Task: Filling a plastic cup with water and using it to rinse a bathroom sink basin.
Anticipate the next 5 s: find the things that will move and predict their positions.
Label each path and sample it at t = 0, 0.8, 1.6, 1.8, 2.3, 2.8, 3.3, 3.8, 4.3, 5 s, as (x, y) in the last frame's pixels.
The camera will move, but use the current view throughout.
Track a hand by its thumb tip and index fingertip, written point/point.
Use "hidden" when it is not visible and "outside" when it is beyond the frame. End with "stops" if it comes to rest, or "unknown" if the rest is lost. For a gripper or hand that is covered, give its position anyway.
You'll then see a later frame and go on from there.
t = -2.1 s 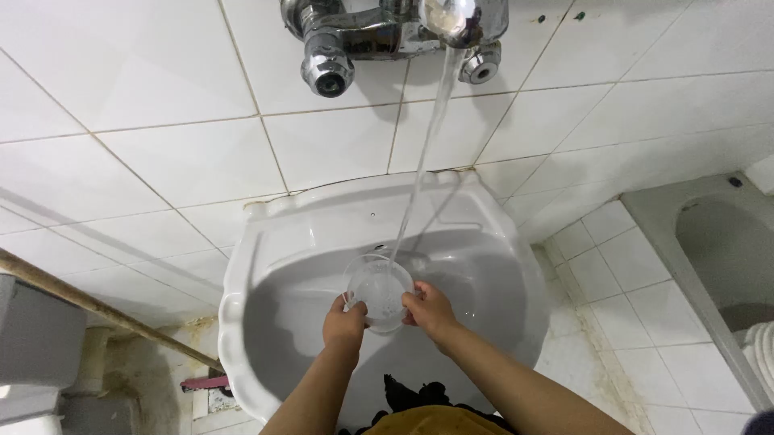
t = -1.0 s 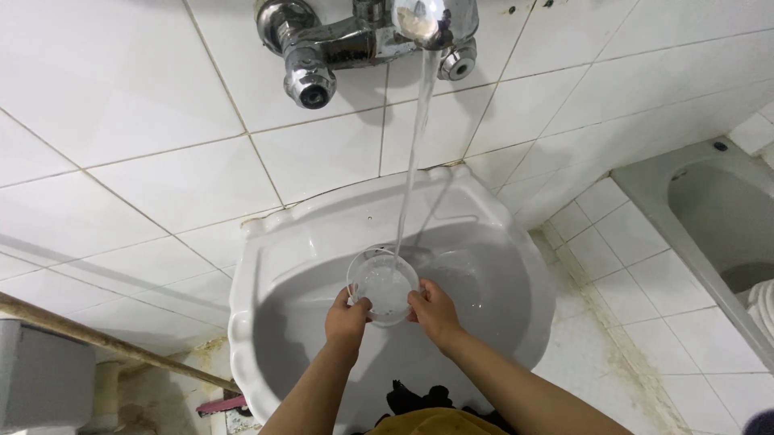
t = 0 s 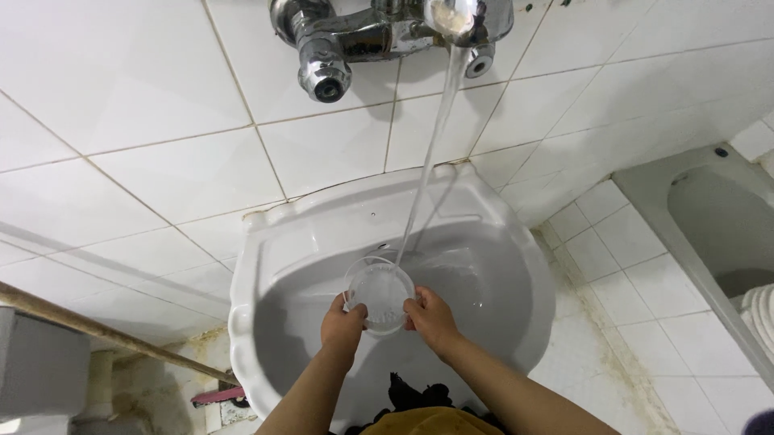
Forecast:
clear plastic cup: (379, 296) (382, 300) (386, 305) (388, 312) (388, 311) (391, 298) (387, 301) (386, 277) (385, 245) (391, 244)
left hand: (364, 312)/(352, 295) (366, 314)/(357, 299) (372, 318)/(353, 307) (373, 322)/(350, 316) (372, 322)/(364, 307) (376, 320)/(360, 298) (374, 326)/(355, 301) (370, 296)/(362, 272) (370, 270)/(349, 237) (376, 270)/(356, 231)
right hand: (406, 304)/(407, 292) (408, 303)/(409, 291) (412, 302)/(413, 295) (413, 305)/(415, 298) (414, 312)/(414, 305) (421, 305)/(423, 285) (415, 311)/(417, 289) (418, 284)/(412, 268) (423, 171)/(471, 130) (490, 19)/(465, 29)

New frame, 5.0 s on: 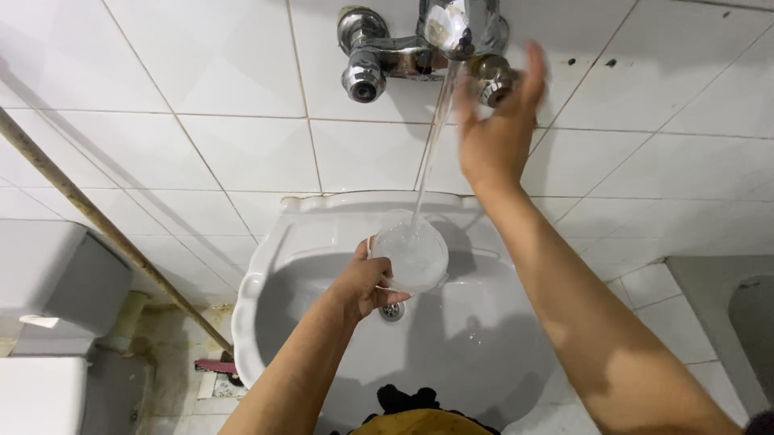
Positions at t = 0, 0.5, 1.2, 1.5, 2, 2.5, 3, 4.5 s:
clear plastic cup: (409, 255) (409, 261) (408, 271) (410, 272) (412, 268) (410, 272) (422, 275) (450, 228)
chrome tap knob with brass stem: (495, 85) (498, 83) (500, 58) (507, 65) (504, 60) (506, 99) (478, 89) (478, 89)
left hand: (389, 273)/(380, 237) (390, 277)/(380, 246) (392, 287)/(380, 257) (393, 284)/(377, 259) (397, 284)/(384, 258) (394, 288)/(382, 261) (406, 281)/(397, 256) (265, 301)/(246, 264)
right hand: (523, 65)/(507, 75) (530, 64)/(479, 96) (506, 54)/(490, 68) (491, 68)/(497, 67) (479, 75)/(498, 50) (498, 68)/(500, 74) (455, 272)/(450, 279) (470, 211)/(472, 217)

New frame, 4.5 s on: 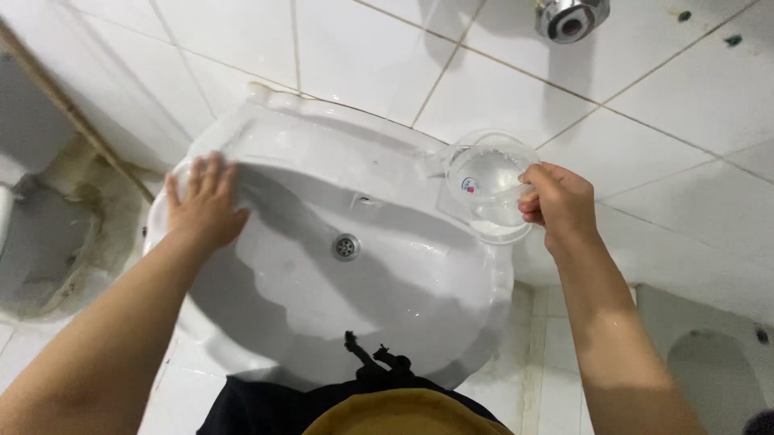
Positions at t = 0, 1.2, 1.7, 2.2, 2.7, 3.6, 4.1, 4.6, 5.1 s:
clear plastic cup: (492, 186) (406, 226) (400, 347) outside outside (639, 419) (634, 391) (577, 337) (492, 350)
left hand: (250, 206)/(233, 157) (253, 325)/(247, 278) (291, 366)/(277, 335) (350, 433)/(321, 408) outside/(387, 403) (507, 406)/(533, 379) (503, 306)/(504, 258) (313, 245)/(284, 201) (266, 354)/(251, 338)
right hand: (525, 173)/(524, 181) (429, 216)/(451, 181) (419, 356)/(436, 309) outside outside (655, 420)/(689, 404) (641, 399)/(682, 376) (526, 342)/(575, 306) (545, 376)/(542, 338)

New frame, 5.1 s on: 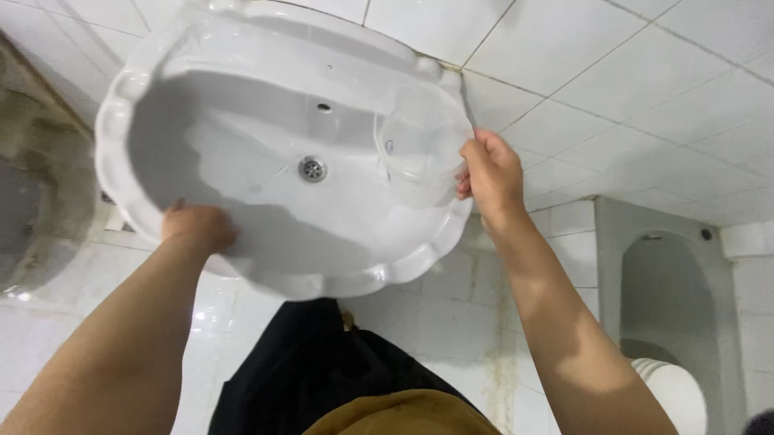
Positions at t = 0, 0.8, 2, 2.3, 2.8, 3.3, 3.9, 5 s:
clear plastic cup: (423, 145) (398, 119) (360, 52) (363, 54) (368, 65) (368, 61) (372, 74) (367, 82)
left hand: (236, 224)/(221, 219) (372, 87)/(356, 107) (331, 27)/(324, 36) (335, 34)/(327, 35) (345, 40)/(337, 44) (343, 37)/(341, 46) (345, 49)/(337, 50) (341, 71)/(331, 69)
right hand: (465, 147)/(465, 132) (453, 76)/(450, 100) outside outside outside outside outside outside

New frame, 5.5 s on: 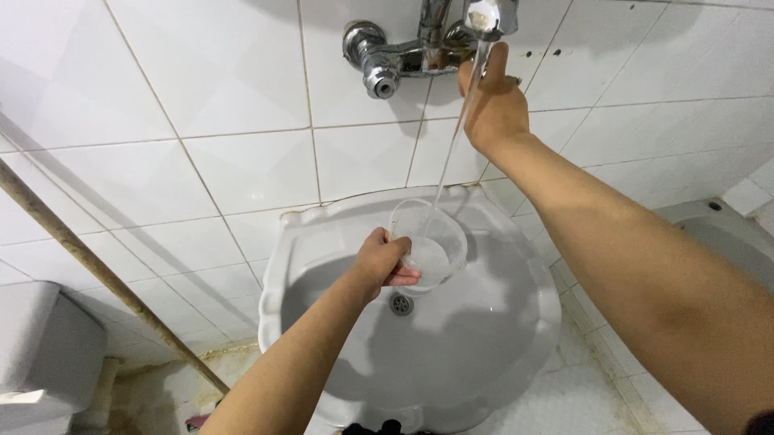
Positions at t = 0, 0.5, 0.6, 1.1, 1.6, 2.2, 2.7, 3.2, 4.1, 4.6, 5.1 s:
clear plastic cup: (427, 245) (424, 259) (418, 259) (415, 253) (423, 250) (428, 250) (426, 273) (422, 273) (427, 280) (425, 285) (425, 288)
chrome tap knob with brass stem: (484, 73) (479, 75) (478, 69) (500, 60) (486, 77) (504, 85) (493, 83) (488, 93) (479, 96) (478, 92) (479, 87)
left hand: (408, 244)/(401, 243) (403, 254)/(395, 256) (398, 258)/(390, 259) (402, 264)/(394, 264) (410, 256)/(399, 261) (417, 261)/(407, 265) (412, 279)/(401, 280) (401, 276)/(392, 273) (404, 279)/(399, 278) (405, 284)/(399, 279) (407, 288)/(399, 285)
right hand: (475, 92)/(471, 81) (469, 88)/(480, 66) (468, 92)/(480, 71) (488, 72)/(490, 52) (463, 81)/(478, 58) (480, 85)/(493, 69) (473, 82)/(485, 65) (474, 92)/(485, 83) (466, 107)/(469, 85) (466, 104)/(470, 78) (466, 97)/(468, 75)

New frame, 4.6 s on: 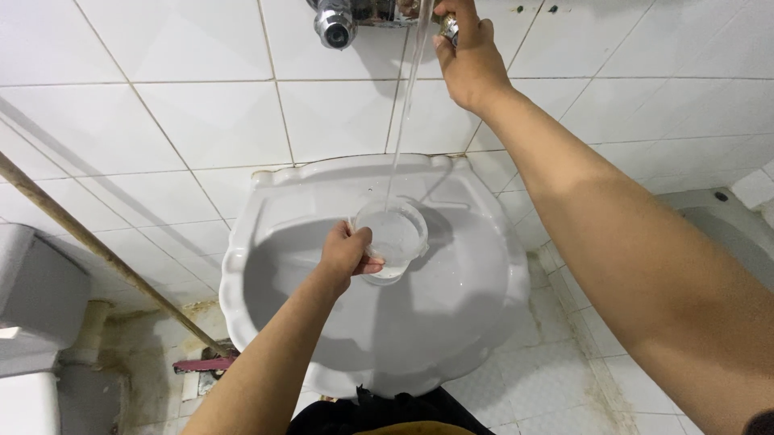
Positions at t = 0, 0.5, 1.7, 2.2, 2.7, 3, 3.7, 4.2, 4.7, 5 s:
clear plastic cup: (389, 239) (390, 242) (385, 250) (380, 258) (381, 265) (374, 264) (337, 278) (270, 344) outside outside
chrome tap knob with brass stem: (450, 28) (450, 22) (454, 24) (469, 22) (482, 15) (477, 21) (427, 63) stops
left hand: (368, 237)/(365, 232) (370, 242)/(365, 238) (366, 252)/(362, 252) (359, 266)/(354, 259) (359, 269)/(353, 269) (353, 271)/(348, 267) (325, 294)/(318, 291) (224, 369)/(256, 359) (193, 393)/(227, 370) (205, 333)/(227, 327)
right hand: (438, 42)/(442, 10) (437, 34)/(440, 6) (427, 32)/(443, 5) (462, 16)/(490, 14) outside/(475, 28) outside/(467, 26) (353, 290)/(350, 264) (299, 390)/(309, 353) outside outside/(241, 421)

